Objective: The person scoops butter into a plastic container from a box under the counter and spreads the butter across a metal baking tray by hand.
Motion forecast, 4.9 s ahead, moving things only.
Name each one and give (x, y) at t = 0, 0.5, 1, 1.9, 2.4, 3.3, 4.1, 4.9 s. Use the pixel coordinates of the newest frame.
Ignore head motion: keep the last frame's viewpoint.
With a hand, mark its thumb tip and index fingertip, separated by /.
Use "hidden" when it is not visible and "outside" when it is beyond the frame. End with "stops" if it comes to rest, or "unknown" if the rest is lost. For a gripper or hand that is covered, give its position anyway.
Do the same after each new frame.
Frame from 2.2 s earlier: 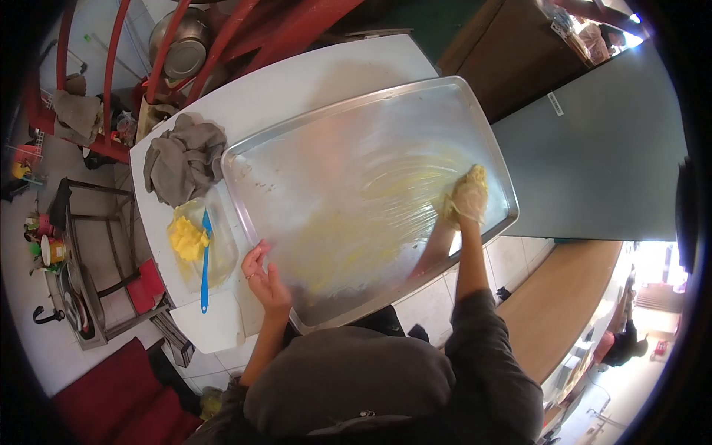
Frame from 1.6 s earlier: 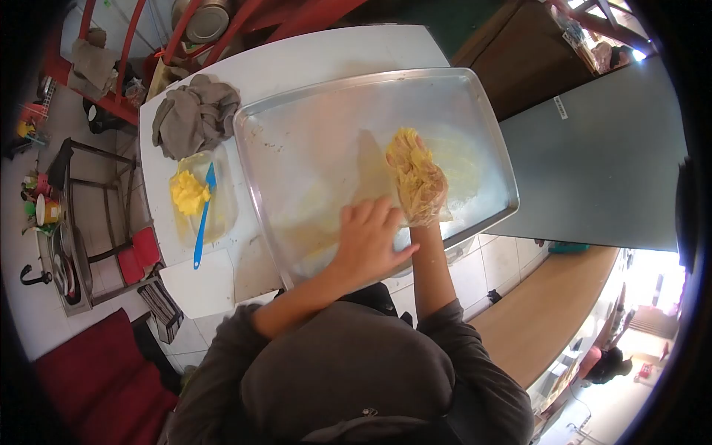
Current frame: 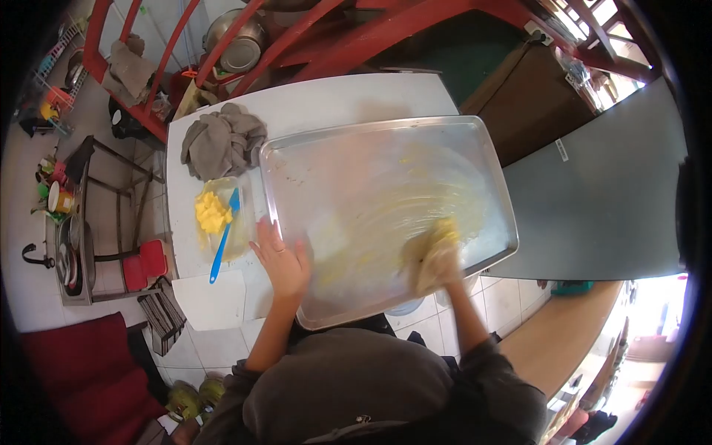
right hand: (425, 244)/(434, 226) (453, 211)/(461, 200) (444, 184)/(448, 175) (359, 277)/(346, 255) (347, 258)/(343, 246) (368, 262)/(370, 248) (448, 259)/(456, 251) (432, 206)/(437, 192)

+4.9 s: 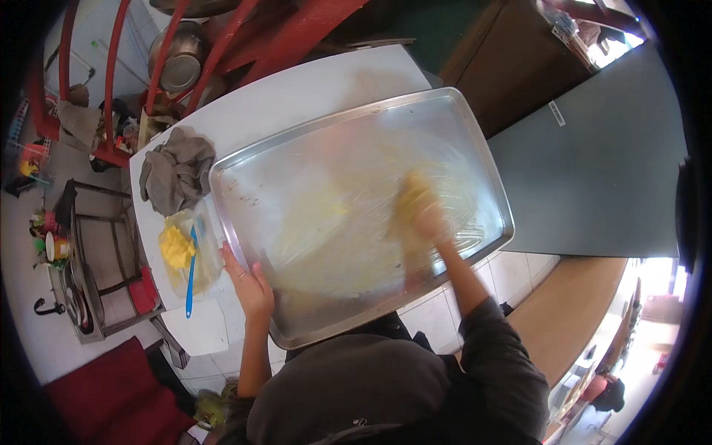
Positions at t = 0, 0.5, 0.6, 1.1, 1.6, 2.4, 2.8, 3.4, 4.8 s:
large metal baking tray: (362, 214) (354, 216) (352, 217) (338, 223) (314, 238) (305, 244) (301, 244) (302, 236) (331, 230)
right hand: (406, 201)/(410, 183) (412, 165)/(418, 146) (424, 137)/(432, 123) (398, 223)/(391, 209) (314, 262)/(294, 249) (300, 279)/(288, 268) (270, 294)/(265, 286) (292, 320)/(282, 318) (399, 271)/(380, 267)

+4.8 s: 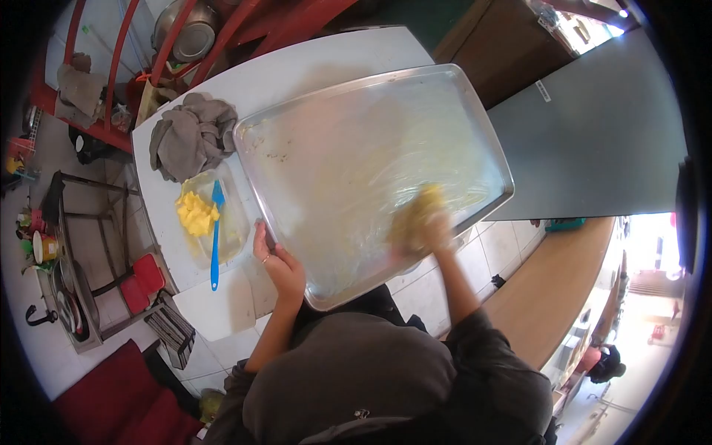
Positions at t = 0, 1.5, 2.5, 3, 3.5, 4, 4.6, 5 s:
large metal baking tray: (372, 178) (382, 178) (387, 173) (387, 172) (384, 172) (384, 171) (380, 175) (376, 177)
right hand: (435, 214)/(421, 210) (413, 216)/(416, 208) (475, 189)/(479, 189) (451, 126)/(453, 124) (441, 107)/(446, 104) (339, 117)/(338, 98) (461, 139)/(460, 143) (322, 194)/(319, 181)

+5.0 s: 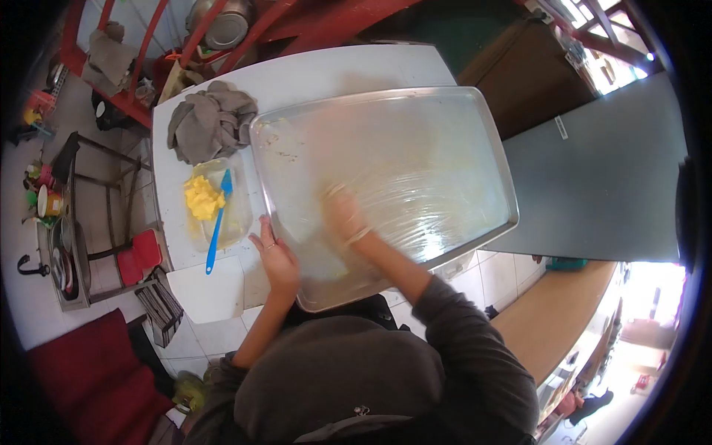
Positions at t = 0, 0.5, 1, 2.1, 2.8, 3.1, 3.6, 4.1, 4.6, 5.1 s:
large metal baking tray: (383, 190) (379, 185) (386, 184) (393, 205) (393, 205) (393, 205) (389, 194) (386, 190) (382, 185) (381, 182)
left hand: (278, 241)/(264, 218) (279, 242)/(264, 219) (281, 243)/(263, 221) (424, 295)/(420, 289) (405, 288)/(406, 277) (394, 316)/(393, 306) (309, 255)/(282, 234) (299, 254)/(275, 232) stops
right hand: (328, 199)/(327, 186) (299, 169)/(298, 154) (461, 108)/(466, 106) (436, 215)/(424, 192) (450, 217)/(425, 191) (415, 234)/(407, 205) (361, 227)/(362, 201) (307, 234)/(299, 209) (323, 224)/(314, 203) (359, 198)/(349, 173)

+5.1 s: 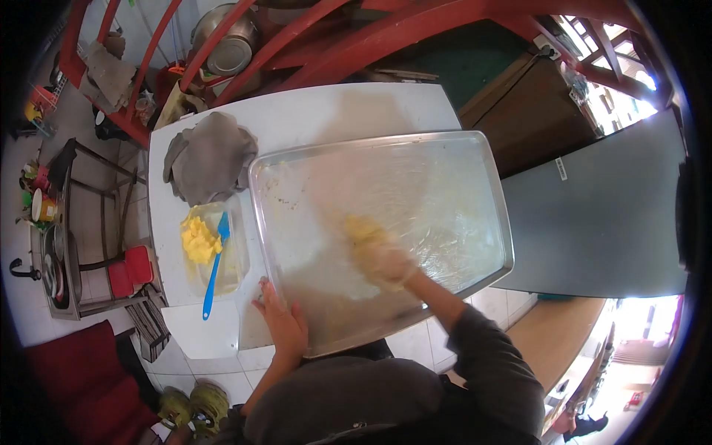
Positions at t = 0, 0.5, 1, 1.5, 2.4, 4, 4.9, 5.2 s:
large metal baking tray: (380, 236) (385, 231) (381, 230) (376, 228) (373, 243) (391, 249) stops
right hand: (357, 250)/(349, 225) (416, 198)/(415, 180) (418, 182)/(418, 164) (274, 200)/(266, 183) (429, 246)/(436, 236) (459, 275)/(462, 273) (402, 282)/(408, 279) (436, 269)/(440, 265)

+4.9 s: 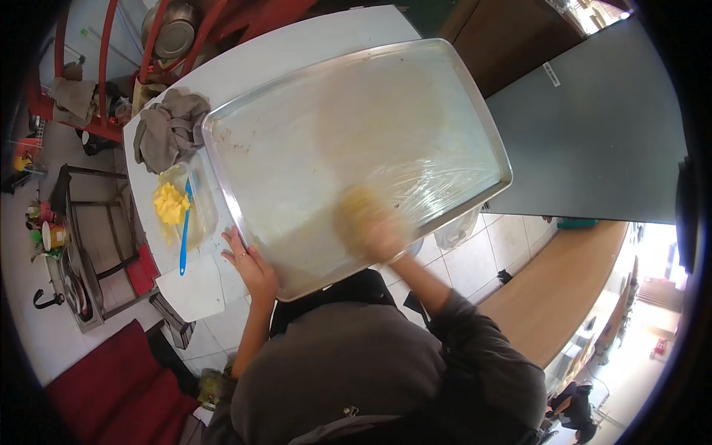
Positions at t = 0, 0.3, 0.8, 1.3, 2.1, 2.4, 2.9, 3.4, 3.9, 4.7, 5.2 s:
large metal baking tray: (356, 162) (350, 165) (342, 169) (350, 163) (363, 156) (363, 154) (360, 149) (352, 152) (336, 149) (300, 162) (300, 174)
left hand: (252, 248)/(234, 230) (251, 249)/(233, 230) (250, 249)/(232, 230) (251, 247)/(233, 229) (253, 247)/(232, 229) (252, 247)/(232, 229) (251, 246)/(233, 228) (252, 250)/(232, 227) (251, 253)/(228, 228) (249, 252)/(221, 234) (240, 267)/(215, 246)
right hand: (376, 206)/(380, 200) (414, 188)/(420, 182) (392, 170)/(400, 168) (433, 157)/(440, 155) (434, 103)/(438, 101) (453, 156)/(459, 154) (438, 106)/(442, 104) (361, 74)/(366, 69) (305, 117)/(295, 106) (281, 220)/(268, 212) (265, 256)/(256, 246)

